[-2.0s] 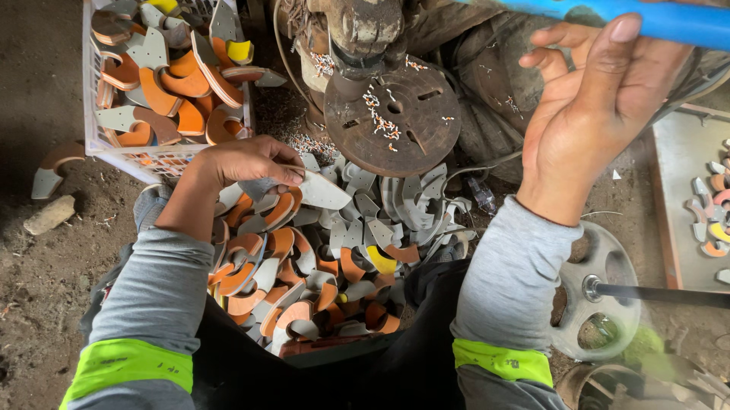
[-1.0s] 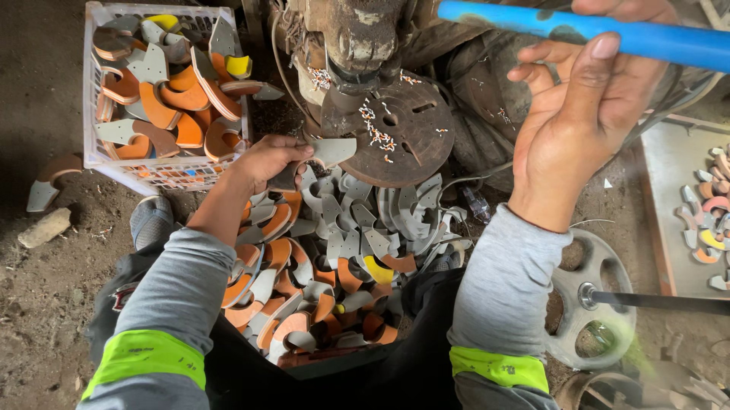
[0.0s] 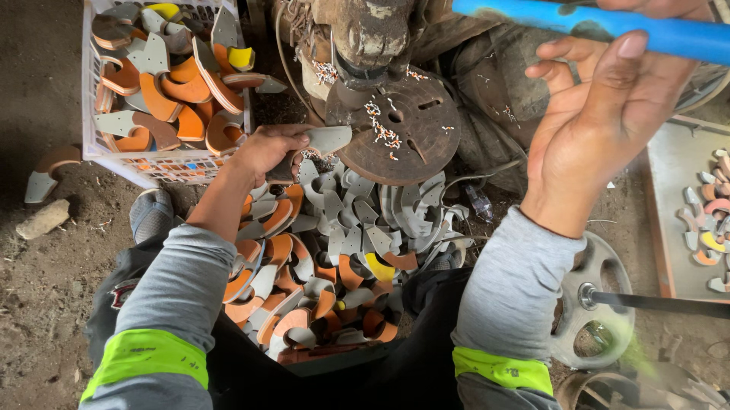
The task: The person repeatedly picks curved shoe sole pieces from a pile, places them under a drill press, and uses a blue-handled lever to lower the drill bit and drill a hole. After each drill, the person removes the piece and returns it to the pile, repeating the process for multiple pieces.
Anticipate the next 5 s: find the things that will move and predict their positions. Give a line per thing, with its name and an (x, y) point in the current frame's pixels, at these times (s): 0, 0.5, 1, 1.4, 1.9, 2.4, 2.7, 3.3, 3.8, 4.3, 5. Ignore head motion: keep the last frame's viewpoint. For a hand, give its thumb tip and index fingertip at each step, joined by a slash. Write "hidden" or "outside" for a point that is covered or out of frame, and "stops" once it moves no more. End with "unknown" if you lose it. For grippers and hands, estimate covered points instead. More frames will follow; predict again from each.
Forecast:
blue drill press lever: (599, 25) (594, 36) (592, 40) (596, 45) (597, 48) (594, 67) (563, 112) (613, 92) (622, 35) (606, 32) (587, 58)
gray and dark brown curved sole piece: (313, 142) (312, 141) (315, 140) (313, 139) (315, 139) (315, 139) (316, 137) (317, 135) (331, 140) stops
left hand: (306, 140)/(316, 130) (308, 139)/(316, 130) (310, 139)/(317, 130) (309, 138)/(317, 129) (310, 138)/(316, 129) (311, 139)/(318, 129) (312, 139)/(318, 129) (313, 136)/(318, 132) (327, 136)/(329, 145) stops
right hand: (626, 57)/(668, 19) (628, 63)/(642, 38) (628, 63)/(631, 48) (629, 65)/(628, 51) (627, 68)/(629, 53) (619, 71)/(617, 69) (602, 110)/(587, 110) (643, 101)/(627, 95) (637, 46)/(666, 19) (637, 50)/(651, 29) (618, 72)/(620, 64)

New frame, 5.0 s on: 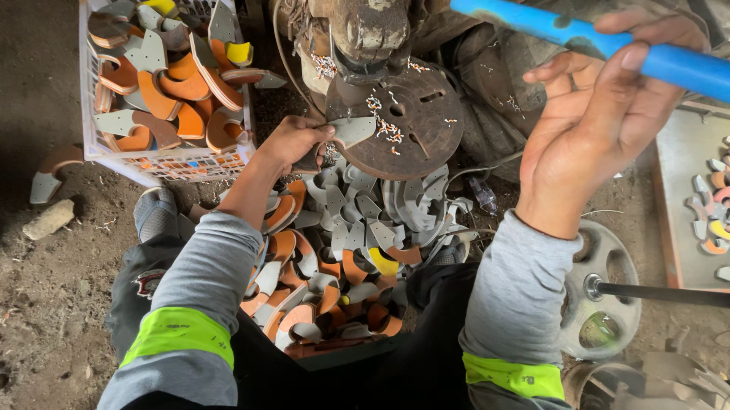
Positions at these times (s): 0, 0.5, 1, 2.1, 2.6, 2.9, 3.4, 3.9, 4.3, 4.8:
blue drill press lever: (599, 43) (510, 122) (622, 11) (609, 23) (470, 125) (522, 129) (619, 65) (641, 59) (641, 65) (597, 54)
gray and dark brown curved sole piece: (338, 132) (338, 134) (332, 129) (335, 120) (339, 125) (338, 112) (273, 182) (170, 51) stops
left hand: (333, 130)/(335, 139) (334, 130)/(333, 141) (329, 127)/(330, 137) (329, 117)/(332, 126) (332, 116)/(333, 126) (333, 113)/(334, 123) (272, 172)/(270, 179) (278, 189)/(272, 199) (292, 222)/(271, 206) (326, 219)/(349, 204)
right hand: (632, 57)/(633, 48) (547, 143)/(538, 140) (634, 44)/(642, 26) (647, 46)/(677, 14) (509, 160)/(489, 154) (557, 138)/(537, 139) (592, 70)/(607, 48) (594, 52)/(596, 49) (595, 52)/(602, 36) (584, 47)/(581, 39)

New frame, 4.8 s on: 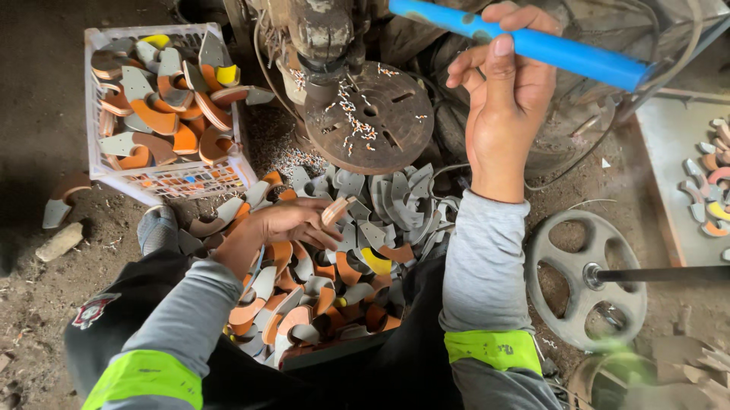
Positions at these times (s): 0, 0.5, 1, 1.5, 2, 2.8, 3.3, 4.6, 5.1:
blue drill press lever: (519, 42) (526, 39) (535, 17) (552, 21) (556, 22) (554, 25) (589, 18) outside (542, 20)
gray and orange curved sole piece: (334, 212) (325, 185) (300, 161) (296, 161) (295, 167) (300, 174) (295, 168) (297, 150) (297, 150)
left hand: (318, 225)/(341, 210) (301, 204)/(307, 165) (303, 156)/(306, 163) (302, 163)/(300, 164) (295, 150)/(297, 167) (301, 151)/(305, 160) (305, 165)/(301, 172) (299, 146)/(305, 147) (301, 146)/(306, 147)
right hand: (504, 37)/(505, 31) (511, 35)/(512, 16) (516, 8)/outside (528, 13)/outside (532, 14)/outside (529, 14)/(522, 2) (528, 23)/(530, 6) outside (531, 19)/(523, 6)

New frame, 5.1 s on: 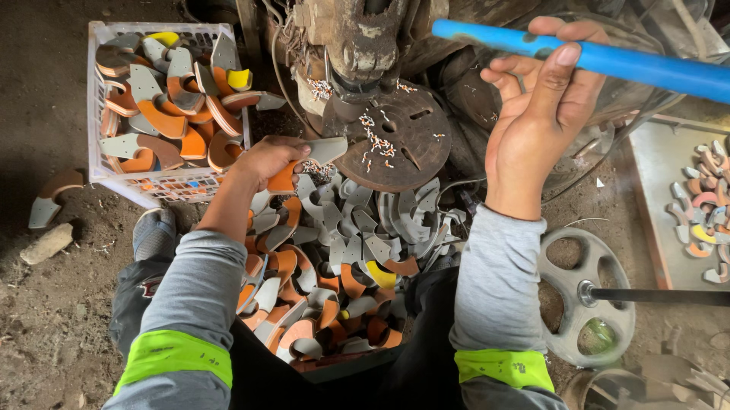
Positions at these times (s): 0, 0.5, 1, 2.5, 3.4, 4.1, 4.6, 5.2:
blue drill press lever: (582, 55) (578, 68) (576, 77) (612, 30) (575, 83) (571, 94) (458, 137) (548, 10)
gray and orange curved sole piece: (307, 154) (308, 153) (309, 153) (315, 151) (330, 153) (329, 152) (330, 154) (327, 144)
left hand: (312, 150)/(315, 151) (311, 151)/(315, 151) (312, 150)/(316, 151) (314, 147)/(318, 150) (331, 150)/(329, 159) (332, 148)/(330, 158) (332, 148)/(331, 157) (325, 142)/(326, 151)
right hand: (573, 53)/(562, 38) (569, 65)/(559, 54) (564, 71)/(553, 59) (592, 29)/(594, 10) (569, 83)/(566, 67) (572, 93)/(565, 78) (494, 153)/(470, 144) (593, 7)/outside

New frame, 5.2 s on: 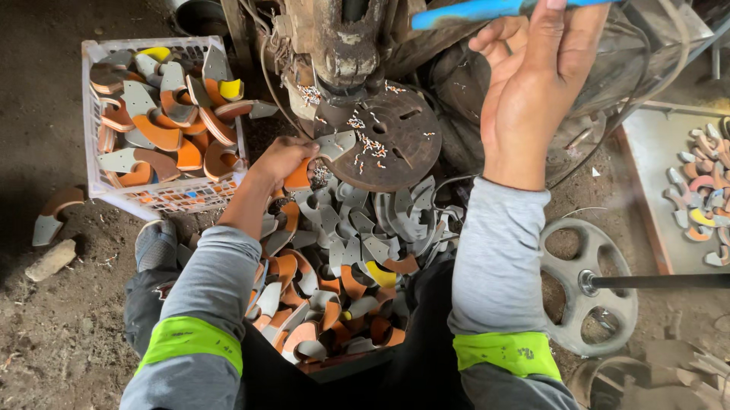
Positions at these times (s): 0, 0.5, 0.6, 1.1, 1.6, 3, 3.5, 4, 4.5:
blue drill press lever: (513, 6) (553, 50) (552, 53) (545, 19) (542, 48) (566, 44) (546, 69) stops
gray and orange curved sole piece: (319, 149) (317, 144) (317, 144) (317, 143) (316, 142) (320, 152) (264, 175) (256, 180) (157, 78)
left hand: (317, 148)/(319, 156) (318, 142)/(318, 156) (319, 141)/(317, 156) (320, 142)/(319, 155) (320, 141)/(320, 154) (315, 148)/(319, 155) (250, 177)/(249, 168) (237, 178)/(248, 164) (132, 149)/(132, 136)
right hand: outside (545, 52)/(545, 38) (541, 54)/(543, 39) (548, 24)/(550, 8) (545, 53)/(545, 36) (547, 57)/(541, 51) (537, 70)/(539, 59) stops

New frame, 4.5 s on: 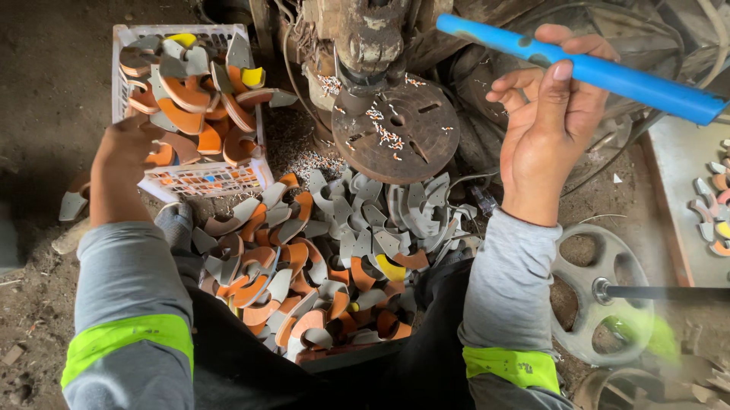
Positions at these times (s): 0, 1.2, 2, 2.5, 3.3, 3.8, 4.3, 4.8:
blue drill press lever: (579, 66) (588, 63) (573, 57) (595, 22) outside (582, 2) outside outside
gray and orange curved sole piece: hidden (335, 228) (334, 176) (322, 154) (309, 153) (334, 181) (301, 209) (288, 212)
left hand: (154, 131)/(155, 118) (310, 235)/(311, 216) (331, 177)/(337, 176) (325, 149)/(320, 140) (306, 150)/(308, 144) (339, 182)/(341, 172) (301, 216)/(304, 204) (291, 217)/(291, 205)
right hand: (565, 66)/(568, 53) (562, 62)/(565, 44) (558, 55)/(561, 43) (582, 24)/(588, 2) (592, 17)/outside (573, 20)/outside (387, 200)/(373, 171) (367, 133)/(358, 125)

